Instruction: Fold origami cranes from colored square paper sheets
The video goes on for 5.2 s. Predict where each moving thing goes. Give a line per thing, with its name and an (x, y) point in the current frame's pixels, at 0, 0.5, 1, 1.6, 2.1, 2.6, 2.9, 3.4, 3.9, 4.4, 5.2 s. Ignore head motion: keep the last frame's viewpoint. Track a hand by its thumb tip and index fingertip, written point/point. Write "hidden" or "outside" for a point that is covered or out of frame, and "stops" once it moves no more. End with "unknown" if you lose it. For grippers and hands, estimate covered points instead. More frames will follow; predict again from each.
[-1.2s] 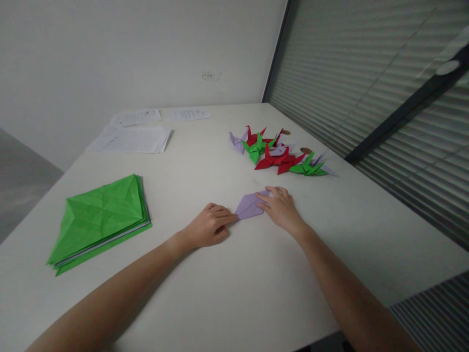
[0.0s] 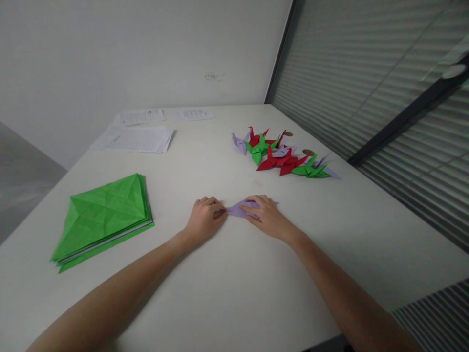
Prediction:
lavender folded origami paper: (245, 208) (246, 208) (245, 208) (245, 208) (245, 208) (245, 208) (246, 208) (248, 205) (252, 207) (241, 210) (241, 221)
left hand: (225, 213)/(226, 212) (225, 213)/(225, 215) (223, 212)/(224, 216) (223, 213)/(225, 214) (232, 223)/(233, 221) (229, 218)/(223, 220) (235, 230)/(242, 220) (235, 230)/(239, 220) (235, 230)/(240, 220) (238, 229)/(243, 213) (235, 226)/(240, 216)
right hand: (246, 216)/(238, 208) (246, 216)/(237, 205) (246, 215)/(238, 207) (246, 215)/(238, 208) (246, 215)/(238, 208) (245, 215)/(238, 207) (245, 216)/(237, 207) (245, 216)/(240, 219) (264, 192)/(259, 193) (245, 220)/(241, 213) (244, 216)/(242, 217)

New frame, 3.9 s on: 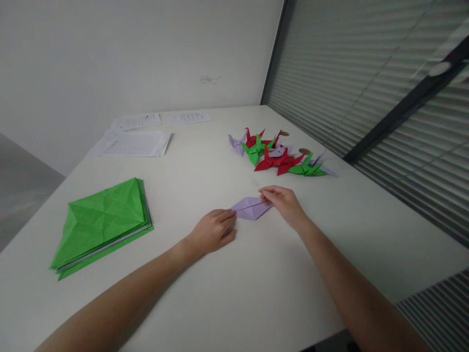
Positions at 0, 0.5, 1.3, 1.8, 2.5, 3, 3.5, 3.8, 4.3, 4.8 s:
lavender folded origami paper: (251, 207) (241, 211) (240, 221) (237, 217) stops
left hand: (234, 230)/(239, 220) (237, 230)/(242, 213) (235, 227)/(239, 216) (231, 213)/(232, 212) (236, 230)/(240, 221) (237, 229)/(234, 227) (236, 227)/(236, 225) (232, 221)/(233, 223) stops
right hand: (262, 191)/(257, 193) (244, 220)/(240, 213) (244, 216)/(241, 217) (249, 208)/(245, 205) (263, 200)/(258, 199) (238, 226)/(233, 224) (238, 223)/(237, 226) (236, 224)/(236, 223) (236, 220)/(238, 223) (236, 218)/(239, 220)

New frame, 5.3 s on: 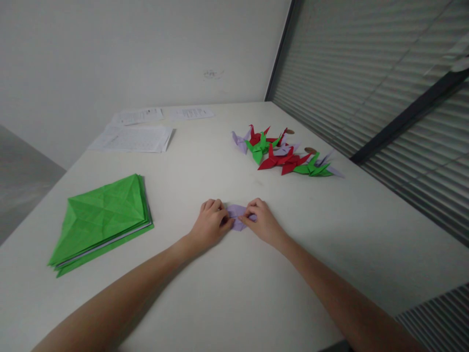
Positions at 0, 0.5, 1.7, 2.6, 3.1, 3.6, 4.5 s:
left hand: (233, 220)/(227, 223) (233, 221)/(227, 223) (240, 240)/(240, 234) (242, 241)/(244, 230) (242, 234)/(238, 227) (235, 229)/(236, 229) (237, 226)/(240, 214)
right hand: (239, 217)/(243, 220) (240, 217)/(243, 220) (237, 216)/(244, 219) (246, 220)/(246, 214) (244, 221)/(238, 220) (243, 222)/(236, 223) (243, 231)/(238, 223)

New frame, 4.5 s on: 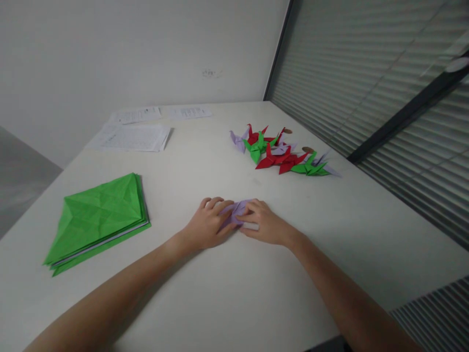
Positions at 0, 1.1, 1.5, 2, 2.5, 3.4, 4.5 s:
left hand: (234, 225)/(238, 213) (232, 221)/(231, 223) (233, 221)/(230, 224) (229, 217)/(226, 222) (228, 215)/(223, 218) (235, 226)/(233, 226) (244, 240)/(236, 223)
right hand: (240, 229)/(235, 222) (236, 220)/(234, 223) (236, 216)/(237, 221) (237, 213)/(240, 217) (238, 212)/(240, 217) (237, 213)/(242, 218) (237, 212)/(247, 217)

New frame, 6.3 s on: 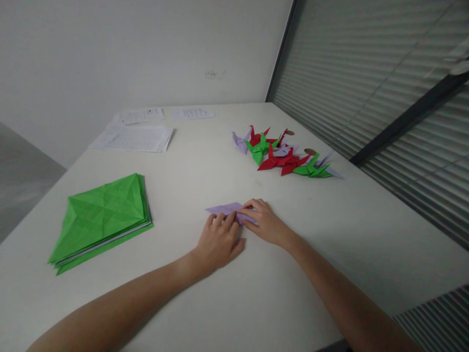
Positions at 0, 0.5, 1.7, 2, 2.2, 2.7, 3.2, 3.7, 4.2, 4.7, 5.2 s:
left hand: (243, 240)/(238, 225) (243, 240)/(239, 225) (241, 231)/(237, 224) (241, 230)/(236, 226) (241, 231)/(236, 226) (239, 232)/(239, 224) (227, 225)/(241, 214) (229, 225)/(236, 221) (230, 227)/(235, 223) (232, 230)/(233, 223) (235, 235)/(234, 220)
right hand: (242, 221)/(235, 212) (243, 221)/(236, 214) (244, 219)/(237, 213) (244, 219)/(238, 212) (245, 218)/(238, 212) (246, 220)/(238, 213) (244, 220)/(239, 213) (242, 224)/(235, 215) (243, 222)/(237, 220) stops

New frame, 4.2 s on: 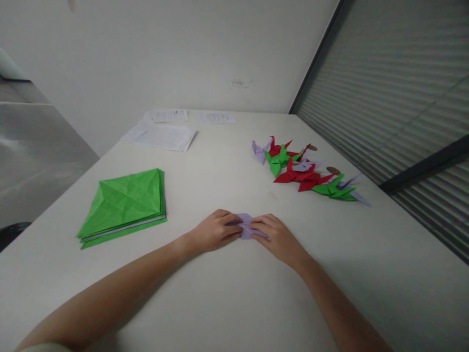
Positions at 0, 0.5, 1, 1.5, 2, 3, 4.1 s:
lavender folded origami paper: (245, 226) (244, 226) (245, 227) (243, 228) (244, 228) (250, 238) (245, 221)
left hand: (239, 236)/(244, 232) (241, 239)/(242, 232) (243, 244)/(244, 229) (239, 230)/(240, 227) (238, 232)/(241, 228) (247, 250)/(250, 238) (242, 229)/(241, 229)
right hand: (252, 233)/(246, 230) (250, 235)/(243, 232) (251, 232)/(245, 231) (248, 238)/(241, 230) (245, 242)/(242, 230) (254, 230)/(253, 207) (249, 227)/(246, 232)

